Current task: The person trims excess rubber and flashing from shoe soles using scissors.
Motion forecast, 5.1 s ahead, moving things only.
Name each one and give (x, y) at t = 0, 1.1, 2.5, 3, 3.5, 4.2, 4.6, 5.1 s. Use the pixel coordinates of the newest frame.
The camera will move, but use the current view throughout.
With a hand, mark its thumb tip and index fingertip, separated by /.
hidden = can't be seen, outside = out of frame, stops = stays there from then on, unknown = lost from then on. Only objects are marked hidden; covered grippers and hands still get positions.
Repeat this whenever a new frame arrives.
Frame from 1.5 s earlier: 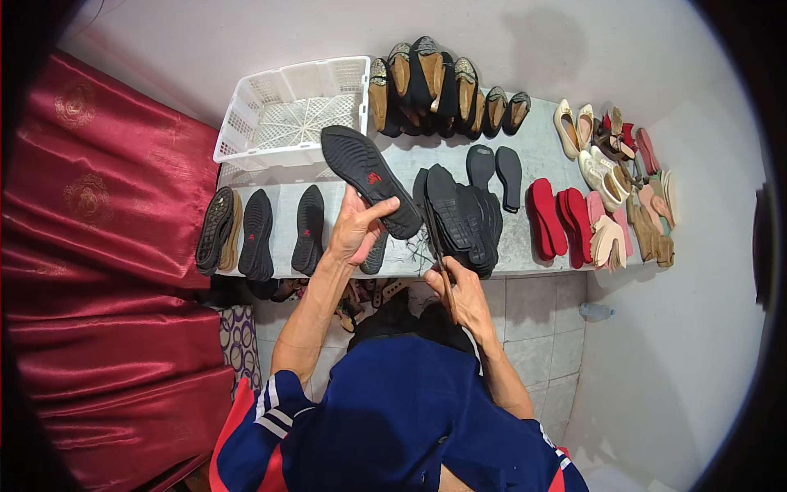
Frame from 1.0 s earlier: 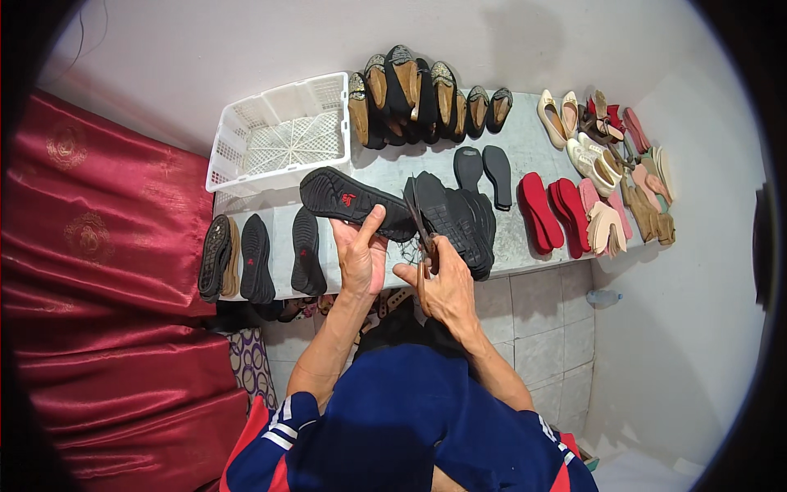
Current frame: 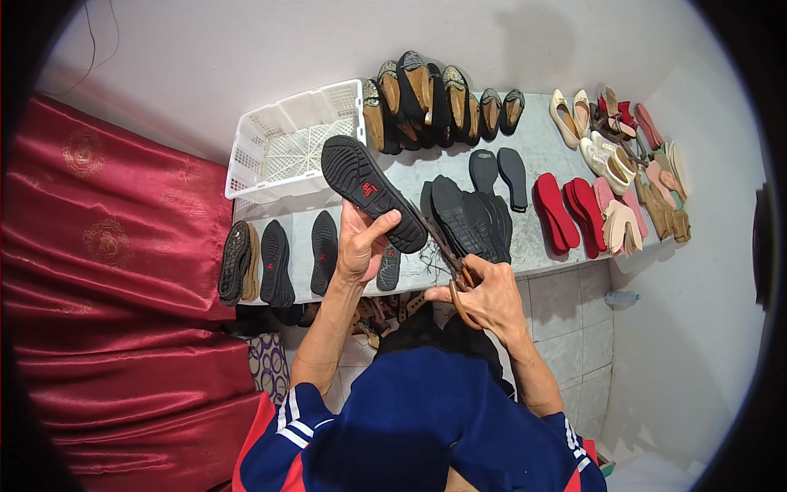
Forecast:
black rubber sole with red logo: (373, 193) (394, 205) (392, 221) (400, 230) (404, 229) (412, 235) (409, 237) (419, 251)
large scissors with brown handles: (453, 266) (464, 241) (470, 256) (443, 245) (446, 245) (448, 246) (451, 250) (455, 255)
left hand: (396, 215)/(377, 181) (421, 235)/(399, 192) (394, 215)/(393, 205) (408, 231)/(407, 217) (413, 238)/(412, 221) (412, 228)/(414, 216) (406, 228)/(412, 218) (420, 228)/(430, 211)
right hand: (427, 295)/(474, 290) (438, 260)/(452, 268) (451, 267)/(467, 283) (416, 275)/(456, 262) (417, 277)/(467, 272) (419, 275)/(464, 268) (423, 281)/(471, 279) (425, 271)/(465, 272)

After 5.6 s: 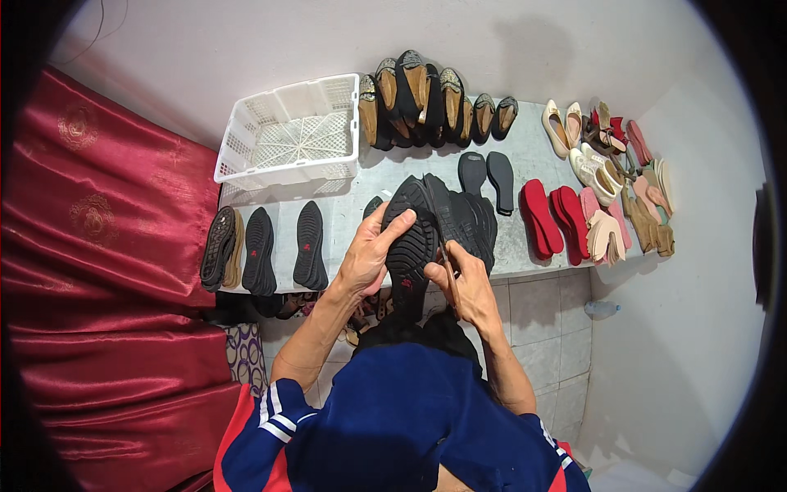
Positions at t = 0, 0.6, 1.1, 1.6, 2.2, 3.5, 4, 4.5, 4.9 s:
black rubber sole with red logo: (409, 244) (410, 240) (410, 250) (407, 256) (391, 250) (377, 221) (376, 202) stops
large scissors with brown handles: (444, 252) (446, 247) (447, 241) (451, 247) (455, 258) (443, 234) (445, 243) (450, 250) (446, 258)
left hand: (409, 214)/(420, 205) (410, 217)/(422, 206) (416, 228)/(424, 221) (419, 237)/(426, 230) (409, 242)/(410, 237) (411, 223)/(381, 194) (401, 211)/(384, 176) (395, 216)/(384, 177) (397, 223)/(388, 181)
right hand: (418, 267)/(446, 271) (418, 267)/(457, 276) (425, 258)/(455, 270) (429, 262)/(461, 273) (434, 271)/(469, 285) (424, 237)/(434, 255) (423, 248)/(451, 269) (429, 268)/(468, 283) (428, 272)/(457, 285)

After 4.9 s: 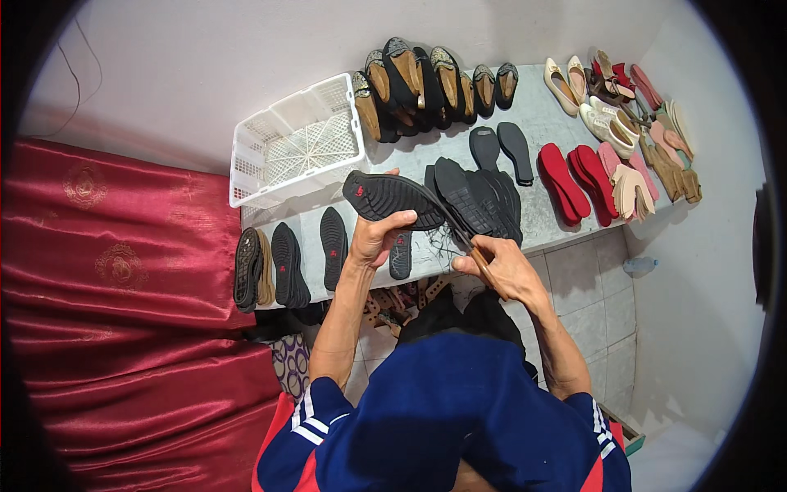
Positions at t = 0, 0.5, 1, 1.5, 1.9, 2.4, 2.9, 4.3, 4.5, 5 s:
black rubber sole with red logo: (393, 200) (396, 205) (398, 204) (398, 201) (395, 199) (395, 198) (402, 204) (420, 219) (417, 219) (427, 230)
left hand: (413, 217)/(397, 175) (419, 225)/(401, 174) (409, 205)/(390, 175) (423, 221)/(393, 167) (420, 220)/(391, 164) (419, 221)/(390, 162) (421, 227)/(405, 168) (414, 203)/(417, 191) (414, 204)/(417, 192) (412, 203)/(409, 184)
right hand: (451, 262)/(485, 270) (447, 257)/(485, 266) (450, 263)/(480, 276) (440, 257)/(464, 265) (442, 262)/(474, 272) (443, 263)/(483, 272) (449, 268)/(489, 274) (457, 254)/(465, 261) (459, 251)/(470, 259) (450, 257)/(457, 254)

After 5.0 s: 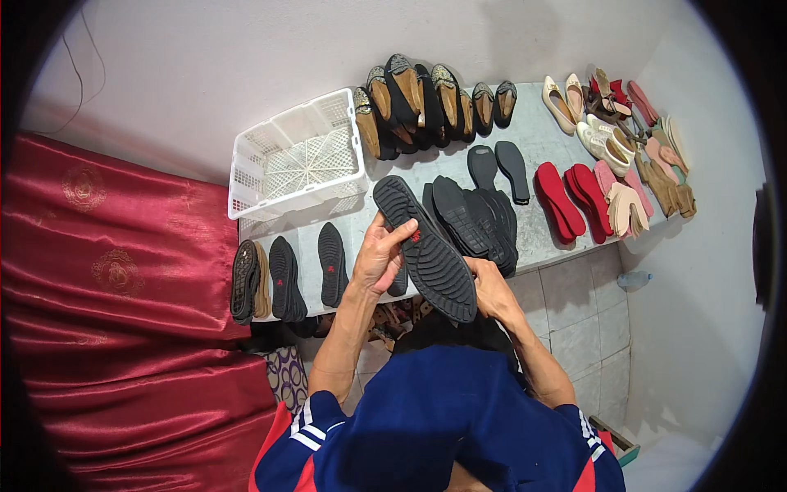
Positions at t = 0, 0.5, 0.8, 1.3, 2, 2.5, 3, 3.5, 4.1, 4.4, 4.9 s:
black rubber sole with red logo: (425, 250) (432, 253) (441, 264) (428, 269) (404, 269) (405, 268) (417, 262) (406, 276) (319, 243) (324, 260) (325, 264)
large scissors with brown handles: hidden hidden hidden (456, 258) (458, 255) (449, 258) (440, 248) (443, 254) (455, 264) stops
left hand: (411, 223)/(409, 205) (416, 226)/(414, 210) (421, 230)/(417, 212) (418, 235)/(414, 215) (418, 249)/(415, 228) (422, 254)/(422, 231) (423, 267)/(423, 240) (413, 273)/(415, 248) (319, 264)/(309, 256) (336, 289)/(323, 285) (406, 281)/(388, 262)
right hand: (447, 276)/(454, 273) (448, 275)/(463, 271) (450, 269)/(468, 270) (452, 267)/(475, 272) (458, 274)/(478, 276) (441, 270)/(457, 277) (421, 277)/(453, 251) (424, 293)/(464, 270) (440, 286)/(479, 283) (443, 282)/(476, 284) (446, 283)/(479, 289)

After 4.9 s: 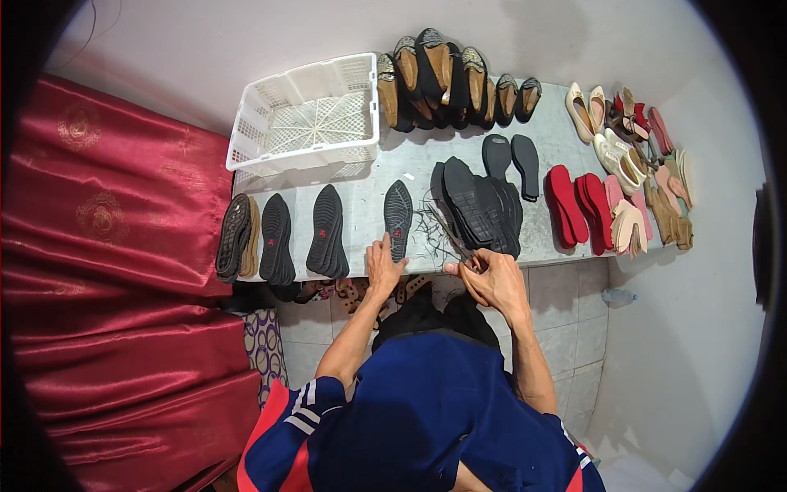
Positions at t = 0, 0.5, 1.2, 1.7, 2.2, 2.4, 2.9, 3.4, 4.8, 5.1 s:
black rubber sole with red logo: (397, 220) (395, 225) (398, 181) (393, 189) (392, 172) (392, 170) (395, 178) (391, 178) (418, 198) (417, 192)
large scissors with brown handles: (465, 253) (464, 255) (458, 234) (453, 231) (458, 244) (462, 248) (459, 247) (464, 251) (465, 243) (460, 230)
left hand: (401, 258)/(386, 235) (398, 222)/(397, 209) (402, 194)/(379, 164) (396, 199)/(368, 172) (396, 192)/(375, 157) (396, 192)/(375, 155) (411, 203)/(393, 160) (406, 199)/(392, 161) (418, 188)/(417, 165) (410, 176)/(411, 158)
right hand: (450, 266)/(481, 278) (448, 264)/(470, 277) (421, 264)/(464, 241) (414, 266)/(459, 240) (426, 280)/(472, 266) (432, 285)/(478, 273) (431, 280)/(477, 273) (440, 275)/(478, 280) (439, 261)/(470, 256) (430, 261)/(470, 243)

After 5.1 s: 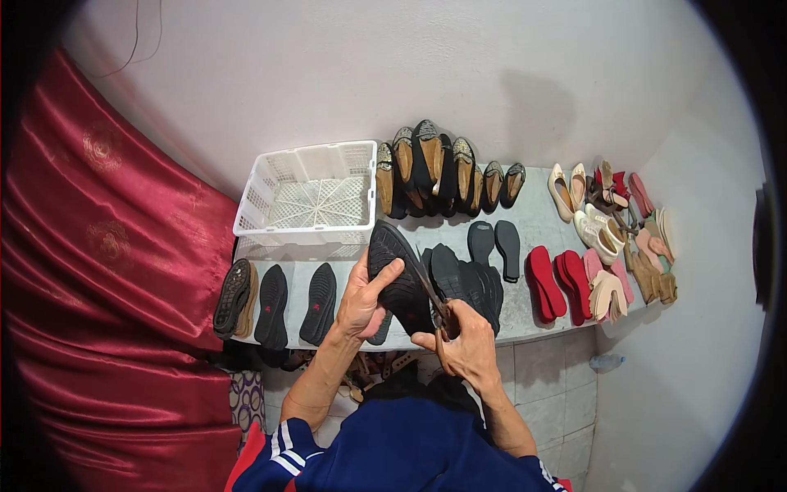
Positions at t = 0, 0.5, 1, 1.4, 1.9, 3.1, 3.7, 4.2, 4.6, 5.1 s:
black rubber sole with red logo: (401, 279) (401, 276) (401, 279) (401, 282) (402, 288) (415, 305) (413, 312) (413, 312) (406, 312) (396, 296)
left hand: (398, 264)/(400, 248) (397, 265)/(398, 245) (398, 270)/(400, 249) (394, 268)/(398, 248) (393, 266)/(402, 250) (417, 289)/(428, 273) (417, 299)/(428, 283) (419, 302)/(429, 287) (417, 304)/(424, 296) (398, 283)/(392, 271)
right hand: (412, 336)/(449, 322) (407, 334)/(453, 321) (410, 335)/(457, 321) (411, 339)/(460, 333) (418, 342)/(463, 336) (412, 333)/(456, 323) (417, 335)/(463, 318) (418, 336)/(463, 315) (429, 344)/(472, 331) (419, 328)/(445, 345)

